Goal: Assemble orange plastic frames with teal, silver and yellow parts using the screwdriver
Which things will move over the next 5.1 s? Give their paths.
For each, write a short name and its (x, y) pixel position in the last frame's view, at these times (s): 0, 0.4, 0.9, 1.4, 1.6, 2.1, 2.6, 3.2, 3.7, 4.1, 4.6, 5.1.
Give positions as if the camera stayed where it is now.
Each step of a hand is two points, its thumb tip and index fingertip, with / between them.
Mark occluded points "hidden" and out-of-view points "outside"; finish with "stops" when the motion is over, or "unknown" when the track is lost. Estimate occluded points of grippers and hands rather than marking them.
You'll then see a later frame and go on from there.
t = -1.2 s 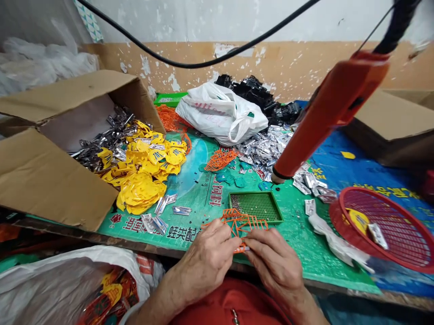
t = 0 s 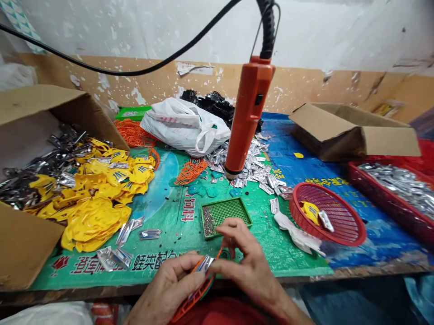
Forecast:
orange plastic frame with teal insert: (200, 287) (208, 281) (207, 276) (212, 274) (214, 274) (215, 273) (215, 273) (220, 269) (222, 269) (220, 273) stops
orange electric screwdriver: (248, 116) (257, 139) (263, 155) (280, 171) (277, 172) (279, 173) (280, 173) (295, 167) (292, 196) (288, 192) (287, 194) (295, 196)
small silver part with blue stripe: (205, 265) (206, 262) (208, 257) (215, 255) (216, 256) (217, 256) (218, 255) (222, 254) stops
left hand: (211, 268)/(217, 276) (214, 260)/(219, 266) (216, 253)/(219, 261) (222, 251)/(226, 259) (222, 252)/(225, 260) (224, 252)/(226, 262) (226, 251)/(225, 262) (228, 252)/(226, 263) (233, 255)/(236, 263) (231, 258)/(234, 266) (231, 260)/(238, 265) (232, 259)/(234, 264)
right hand: (214, 258)/(216, 231) (238, 149)/(248, 123) (232, 179)/(239, 176) (244, 190)/(252, 191) (243, 191)/(250, 193) (245, 192)/(253, 195) (244, 191)/(252, 191) (251, 187)/(258, 186) (252, 219)/(260, 173) (236, 225)/(247, 177) (234, 230)/(240, 216) (233, 234)/(240, 202)

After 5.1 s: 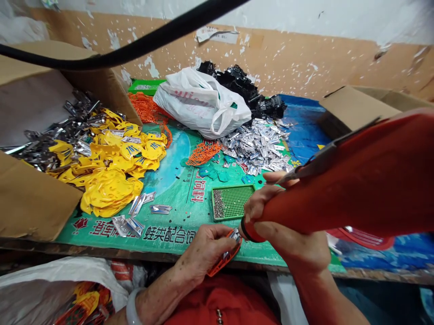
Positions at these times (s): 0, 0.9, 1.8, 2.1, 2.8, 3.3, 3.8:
orange plastic frame with teal insert: (227, 256) (232, 248) (234, 248) (234, 247) (239, 241) (239, 240) (239, 237)
orange electric screwdriver: (342, 187) (329, 158) (325, 161) (326, 162) (361, 163) (312, 203) (301, 199)
left hand: (242, 244)/(243, 248) (242, 235)/(241, 249) (242, 234)/(242, 236) (241, 236)/(237, 223) (243, 260)/(248, 240) (243, 266)/(239, 241) (245, 264)/(240, 247)
right hand: (252, 221)/(266, 187) (269, 181)/(278, 181) (268, 182)/(277, 184) (266, 183)/(274, 185) (297, 183)/(318, 149) (285, 232)/(291, 170) (266, 231)/(277, 180)

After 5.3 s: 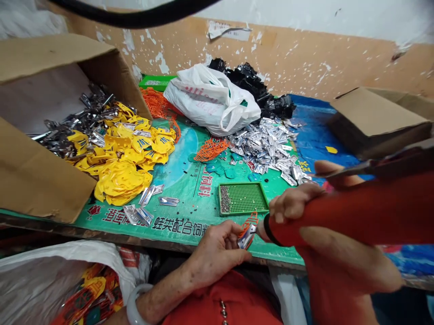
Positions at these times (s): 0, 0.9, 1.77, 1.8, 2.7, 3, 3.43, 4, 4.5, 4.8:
orange plastic frame with teal insert: (248, 233) (231, 223) (161, 245) (160, 245) (190, 212) (198, 212) (209, 208) (230, 217) (233, 221) (231, 221)
orange electric screwdriver: (359, 206) (275, 86) stops
small silver part with blue stripe: (247, 237) (215, 216) hidden hidden hidden (198, 201) (208, 194) (224, 200) stops
small silver part with blue stripe: (169, 201) (169, 201) (163, 201) (163, 201) (213, 207) (215, 213) (220, 216) (229, 236) (227, 247) (226, 249)
left hand: (251, 258)/(248, 242) (217, 213)/(233, 214) (151, 239)/(154, 226) (150, 239)/(154, 226) (196, 215)/(188, 210) (207, 220)/(195, 214) (202, 232)/(198, 202) (221, 242)/(232, 230) (224, 248)/(233, 239) (220, 246)/(231, 241)

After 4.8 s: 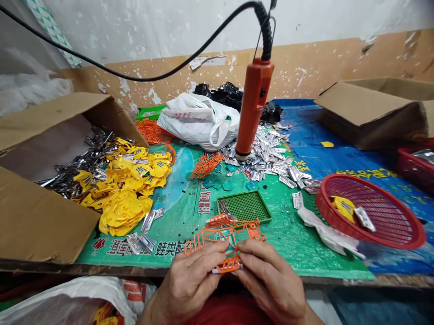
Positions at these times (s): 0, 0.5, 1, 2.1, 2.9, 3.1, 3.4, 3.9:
orange plastic frame with teal insert: (225, 238) (224, 246) (224, 250) (226, 241) (225, 260) (227, 266) (225, 274) (225, 267)
small silver part with blue stripe: (219, 218) (218, 224) (222, 228) (226, 222) (214, 246) (223, 251) hidden hidden
small silver part with blue stripe: (226, 269) (224, 277) (227, 283) hidden (226, 288) (225, 285) (227, 265) (225, 255)
left hand: (218, 267)/(229, 260) (212, 274)/(227, 266) (218, 279)/(233, 274) (211, 272)/(221, 274) (225, 287)/(238, 300) (230, 283)/(237, 305) (229, 284)/(240, 286) (227, 265)/(235, 265)
right hand: (243, 269)/(237, 260) (236, 269)/(235, 268) (239, 273)/(235, 270) (240, 269)/(234, 262) (227, 288)/(231, 298) (233, 279)/(230, 286) (232, 261)/(227, 245) (259, 218)/(260, 204)

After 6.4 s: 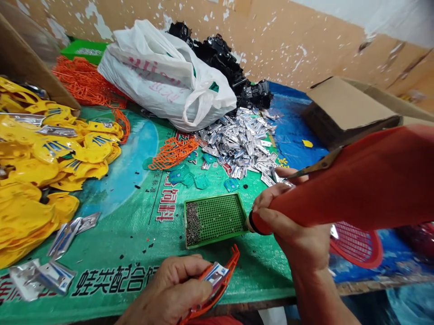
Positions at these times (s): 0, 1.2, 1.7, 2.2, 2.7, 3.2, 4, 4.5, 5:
orange plastic frame with teal insert: (218, 289) (219, 286) (218, 288) (210, 298) (206, 314) (209, 309) (205, 307) stops
orange electric screwdriver: (349, 185) hidden (361, 196) hidden hidden hidden hidden hidden hidden
small silver part with blue stripe: (214, 276) (215, 273) (216, 276) (213, 282) (212, 291) (216, 285) (212, 283) stops
left hand: (221, 281)/(221, 294) (219, 280)/(220, 288) (223, 282)/(225, 295) (218, 303)/(226, 299) (221, 307)/(230, 303) (223, 297)/(225, 296) (216, 291)/(218, 294) (218, 287)/(217, 291) (218, 291)/(217, 292)

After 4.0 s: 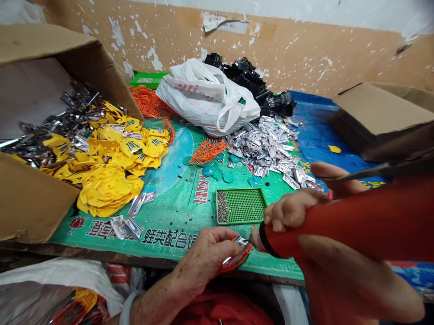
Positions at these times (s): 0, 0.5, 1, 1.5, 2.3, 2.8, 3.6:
orange electric screwdriver: (356, 219) (358, 217) (375, 211) (369, 210) (396, 210) (404, 209) (374, 209)
small silver part with blue stripe: (241, 244) (239, 243) (240, 242) (241, 243) (242, 245) (239, 246) (230, 244)
left hand: (245, 248)/(246, 253) (246, 246)/(245, 251) (247, 247)/(245, 250) (247, 247)/(246, 253) (254, 252)/(254, 259) (251, 247)/(252, 252) (235, 240)/(235, 245)
right hand: (303, 230)/(319, 169) (299, 234)/(322, 172) (309, 232)/(326, 172) (307, 230)/(323, 171) (270, 237)/(287, 188) (263, 237)/(280, 193) (316, 225)/(328, 161)

